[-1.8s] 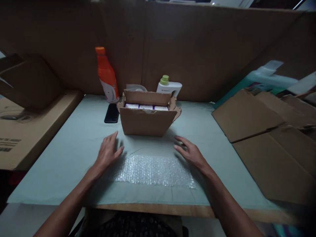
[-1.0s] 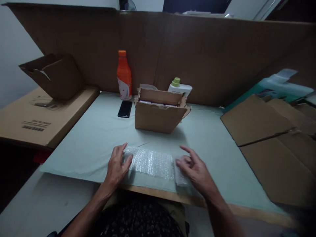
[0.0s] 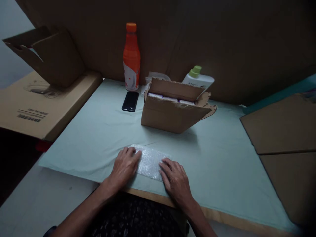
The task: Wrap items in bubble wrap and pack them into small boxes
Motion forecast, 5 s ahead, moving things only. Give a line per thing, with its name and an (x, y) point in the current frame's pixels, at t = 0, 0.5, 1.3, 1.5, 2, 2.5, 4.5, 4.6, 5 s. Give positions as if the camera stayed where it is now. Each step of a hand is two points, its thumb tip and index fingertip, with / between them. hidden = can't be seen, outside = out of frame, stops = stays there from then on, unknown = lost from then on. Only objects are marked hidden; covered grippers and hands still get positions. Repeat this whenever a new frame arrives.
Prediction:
bubble wrap strip: (150, 163) (150, 164) (166, 141) (189, 80) (176, 104) (180, 101) hidden hidden (66, 50)
small cardboard box with purple-white cartons: (172, 110) (172, 110) (172, 110) (172, 110) (172, 110) (172, 110) hidden hidden (77, 67)
left hand: (135, 158)/(140, 153) (128, 156)/(127, 152) (137, 150)/(148, 144) (160, 90)/(162, 87) (158, 103)/(159, 106) unknown
right hand: (162, 169)/(158, 164) (170, 165)/(173, 167) (190, 160)/(181, 151) (216, 96)/(204, 87) (194, 109)/(193, 112) (203, 96)/(196, 101) (119, 128)/(117, 116) (120, 130)/(117, 119) (121, 131)/(117, 122)

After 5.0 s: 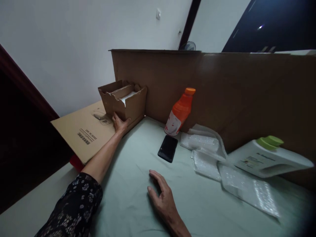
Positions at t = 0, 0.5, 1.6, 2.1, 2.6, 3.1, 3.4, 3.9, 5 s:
small cardboard box with red snack bag: hidden hidden hidden outside (230, 230) (214, 224) outside (250, 220) (250, 220)
bubble wrap strip: (248, 189) (248, 189) (248, 189) (248, 189) (248, 189) outside hidden hidden hidden
left hand: (130, 119)/(114, 112) (159, 179)/(158, 168) outside outside/(175, 233) (179, 230)/(173, 212) (172, 229)/(167, 210) (183, 231)/(172, 207) (189, 213)/(181, 181) outside
right hand: (150, 188)/(148, 173) (142, 199)/(137, 192) unknown

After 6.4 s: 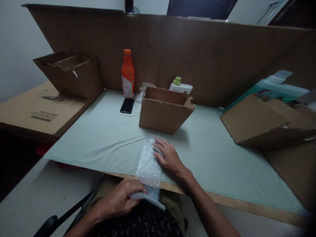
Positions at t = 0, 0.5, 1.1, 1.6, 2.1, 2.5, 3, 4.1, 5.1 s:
small cardboard box with red snack bag: (164, 112) (164, 112) (164, 112) (164, 112) (164, 112) (164, 112) (164, 112) (168, 109) (140, 131)
bubble wrap strip: (150, 170) (154, 161) (151, 155) (150, 154) (150, 150) (150, 166) (168, 165) (153, 101) (117, 130)
left hand: (138, 197)/(147, 199) (144, 164)/(144, 146) (138, 175)/(143, 170) (141, 171)/(147, 161) (139, 158)/(137, 147) (146, 167)/(139, 149) (151, 132)/(155, 114) (148, 115)/(148, 103) (121, 157)/(110, 142)
right hand: (155, 153)/(151, 147) (163, 169)/(164, 155) (159, 178)/(155, 168) (156, 170)/(151, 166) (156, 163)/(151, 156) (157, 168)/(158, 153) (173, 165)/(169, 163) (166, 98)/(161, 98) (157, 139)/(157, 132)

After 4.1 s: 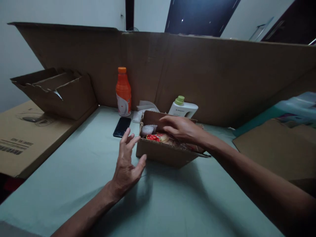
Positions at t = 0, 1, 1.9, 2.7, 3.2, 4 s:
small cardboard box with red snack bag: (169, 144) (128, 178) (130, 180) (128, 188) (133, 187) (142, 185)
bubble wrap strip: (149, 130) (99, 172) (106, 174) (126, 151) (141, 161) (169, 179)
left hand: (141, 154)/(141, 138) (99, 224)/(85, 194) (103, 224)/(84, 183) (94, 185)/(98, 169) unknown
right hand: (166, 128)/(159, 126) (154, 190)/(155, 175) (157, 188)/(158, 170) (159, 228)/(154, 208) outside (175, 208)/(174, 190)

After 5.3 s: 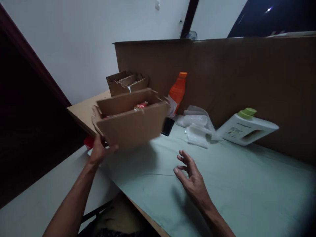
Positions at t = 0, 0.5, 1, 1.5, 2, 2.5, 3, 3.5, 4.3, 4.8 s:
small cardboard box with red snack bag: (132, 120) hidden hidden hidden (117, 104) stops
small cardboard box with white carton: outside outside outside outside outside outside (256, 204) (229, 179) (210, 174) (231, 178)
right hand: (177, 168)/(182, 152) (173, 167)/(173, 158) (173, 168)/(171, 161) (173, 221)/(170, 214) unknown

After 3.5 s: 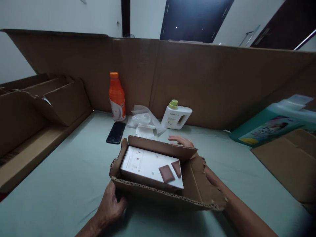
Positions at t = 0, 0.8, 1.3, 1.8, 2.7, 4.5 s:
small cardboard box with white carton: (160, 174) (149, 172) (164, 168) stops
long bubble wrap strip: (140, 120) (140, 120) (140, 120) (137, 123) (144, 227) outside
left hand: (126, 191)/(126, 183) (125, 192)/(122, 184) (127, 186)/(131, 171) (138, 132)/(141, 128) outside/(128, 224) (116, 228)/(119, 224)
right hand: (172, 144)/(168, 143) (242, 212)/(237, 204) (194, 191)/(188, 187) unknown

